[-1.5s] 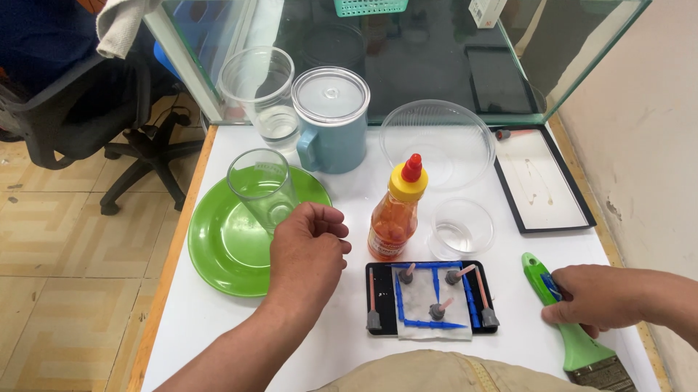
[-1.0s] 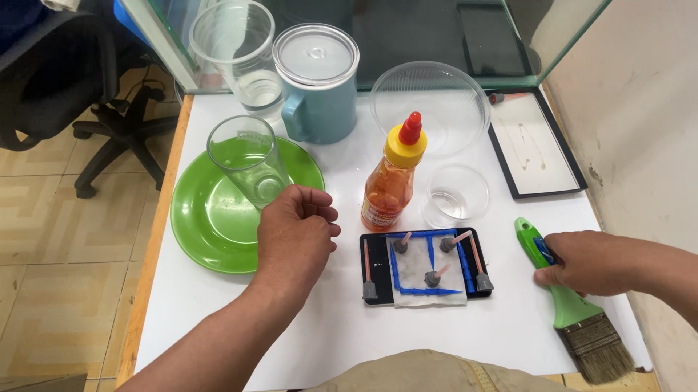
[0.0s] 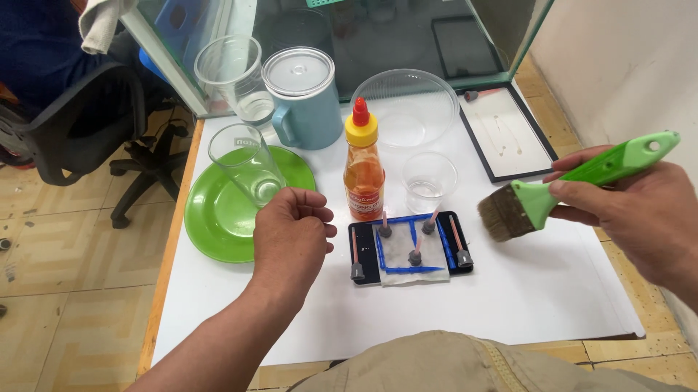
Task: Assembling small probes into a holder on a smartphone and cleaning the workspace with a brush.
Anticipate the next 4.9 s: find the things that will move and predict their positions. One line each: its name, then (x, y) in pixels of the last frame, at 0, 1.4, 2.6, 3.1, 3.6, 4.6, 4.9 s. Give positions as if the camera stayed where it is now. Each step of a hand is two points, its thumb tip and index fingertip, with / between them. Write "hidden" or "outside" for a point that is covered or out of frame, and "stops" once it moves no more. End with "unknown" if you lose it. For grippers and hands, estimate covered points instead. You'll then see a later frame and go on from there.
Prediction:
green-handled paintbrush: (573, 185) (595, 183) (473, 89) (471, 90) (601, 149) (568, 207) (571, 240)
pink probe with gray base: (478, 94) (478, 94) hidden hidden (553, 88) (351, 262) (354, 269)
left hand: (306, 234)/(326, 206) (295, 219)/(312, 190) (297, 259)/(306, 231) (296, 269)/(306, 240) (277, 246)/(302, 233) (351, 265)/(343, 275) (347, 250)/(348, 256)
right hand: (551, 186)/(555, 173) (546, 154)/(550, 167) (474, 100)/(477, 86) (473, 105)/(471, 84) (547, 69)/(531, 59) (506, 171)/(506, 183) (510, 213)/(507, 218)

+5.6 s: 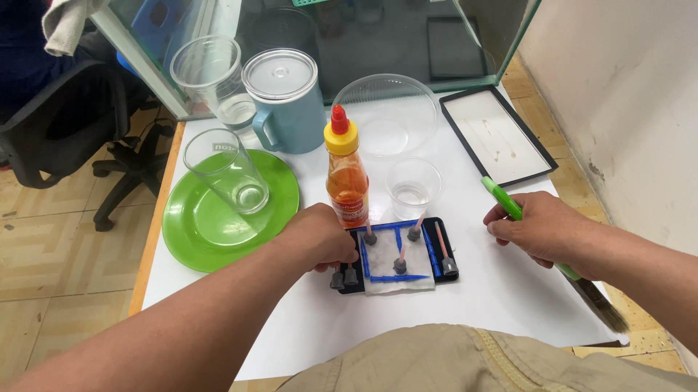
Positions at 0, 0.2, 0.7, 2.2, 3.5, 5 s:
pink probe with gray base: (337, 274) (326, 277) (329, 249) (340, 267) hidden (350, 256)
pink probe with gray base: (350, 271) (350, 271) (350, 271) (350, 271) (357, 267) (363, 260)
left hand: (345, 259)/(340, 257) (342, 262)/(332, 252) (315, 268)/(307, 261) (322, 291)/(336, 265) (348, 284)/(360, 266) (372, 285)/(340, 240)

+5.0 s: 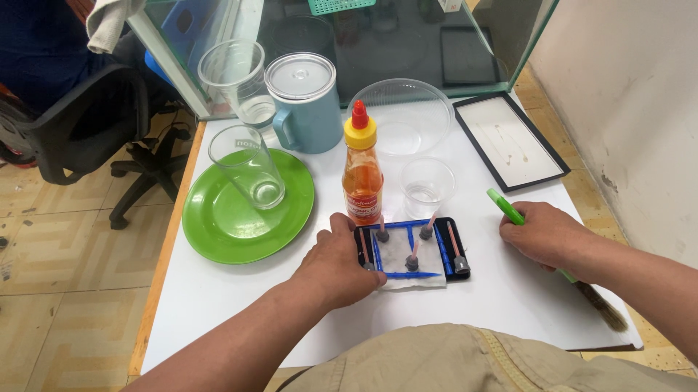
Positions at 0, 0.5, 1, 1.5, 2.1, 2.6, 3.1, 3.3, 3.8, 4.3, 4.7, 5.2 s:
green-handled paintbrush: (556, 259) (544, 267) (524, 211) (507, 191) (547, 244) (538, 253) (538, 252) (556, 234) (563, 216) (595, 189) (589, 139) (586, 197)
orange sauce bottle with yellow and red cap: (362, 169) (362, 169) (362, 169) (375, 158) stops
shallow black tray with white lining: (509, 143) (509, 143) (509, 143) (509, 143) (509, 143) (509, 143) (509, 143) (509, 143) (493, 133) (495, 136) (497, 125) (504, 135)
left hand: (384, 279)/(353, 236) (395, 283)/(363, 234) (356, 233)/(329, 175) (384, 203)/(363, 165) (335, 219)/(344, 230) (342, 219)/(351, 233) (343, 211)/(349, 229) (338, 212)/(341, 227) (329, 222)/(334, 229) (327, 224)/(334, 230) stops
right hand: (510, 228)/(508, 238) (489, 241)/(477, 242) (464, 175)/(466, 175) (461, 174)/(456, 164) (484, 212)/(483, 220) (482, 214)/(476, 221) (483, 218)/(476, 220) (505, 197)/(503, 200) (498, 197)/(505, 196) (545, 174)/(565, 180) (556, 129)/(565, 132) (532, 195)/(540, 198)

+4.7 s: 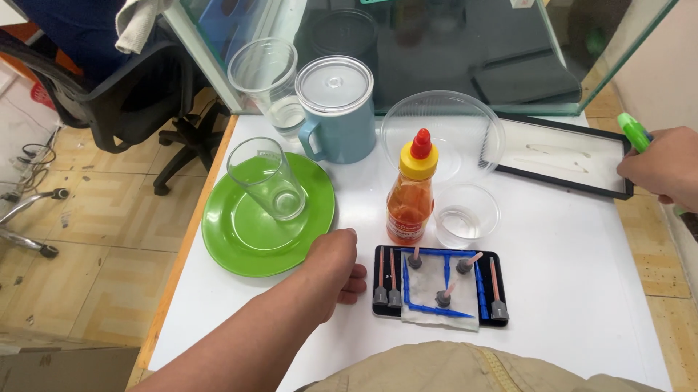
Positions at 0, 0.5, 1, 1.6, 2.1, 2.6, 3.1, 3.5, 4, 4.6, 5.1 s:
green-handled paintbrush: (671, 180) (656, 257) (583, 228) (573, 219) (574, 218) (577, 219) (575, 213) (573, 212) (589, 192) (635, 232) (684, 175)
shallow black tray with white lining: (556, 155) (564, 177) (578, 180) (555, 172) (556, 170) (560, 171) (561, 167) (557, 166) (561, 170) stops
clear drinking glass: (268, 180) (268, 180) (268, 180) (268, 180) (268, 180) (268, 180) (268, 180) (268, 180) (268, 180) (266, 178) (231, 25)
left hand: (345, 239)/(354, 248) (343, 242)/(353, 249) (342, 245)/(354, 248) (342, 246)/(351, 248) (342, 247)/(354, 250) (342, 248)/(354, 250) (342, 248)/(353, 249) (343, 244)/(353, 248) (349, 239)/(357, 256) (303, 179)/(238, 160) (293, 42)/(206, 13)
right hand: (629, 162)/(639, 167) (585, 241)/(595, 245) (566, 232)/(577, 234) (565, 226)/(568, 227) (565, 225)/(573, 224) (567, 225)/(577, 223) (569, 221)/(574, 222) (567, 221)/(573, 222) (523, 148)/(524, 169) (567, 183)/(561, 195) (597, 125)/(580, 135)

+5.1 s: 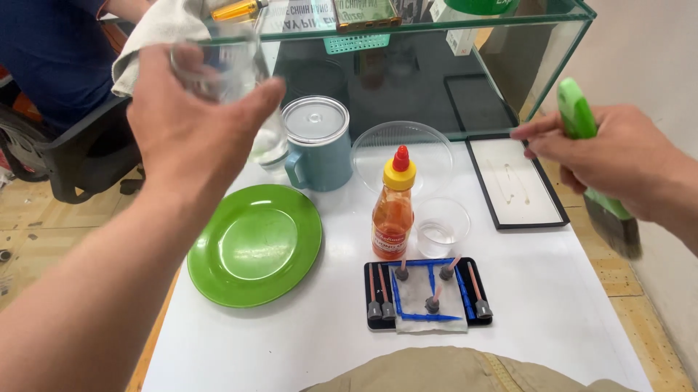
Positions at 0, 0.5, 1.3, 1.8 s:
green-handled paintbrush: (599, 174) (623, 191) (558, 363) (555, 377)
shallow black tray with white lining: (515, 181) (515, 181) (524, 280) (523, 289)
clear drinking glass: (227, 74) (533, 66) (551, 164) (551, 171)
left hand: (279, 86)/(201, 65) (562, 27)/(503, 16) (625, 136)/(570, 102) (609, 177)/(540, 116)
right hand: (530, 141)/(519, 151) (537, 144)/(536, 136) (566, 369)/(535, 352) (567, 384)/(528, 361)

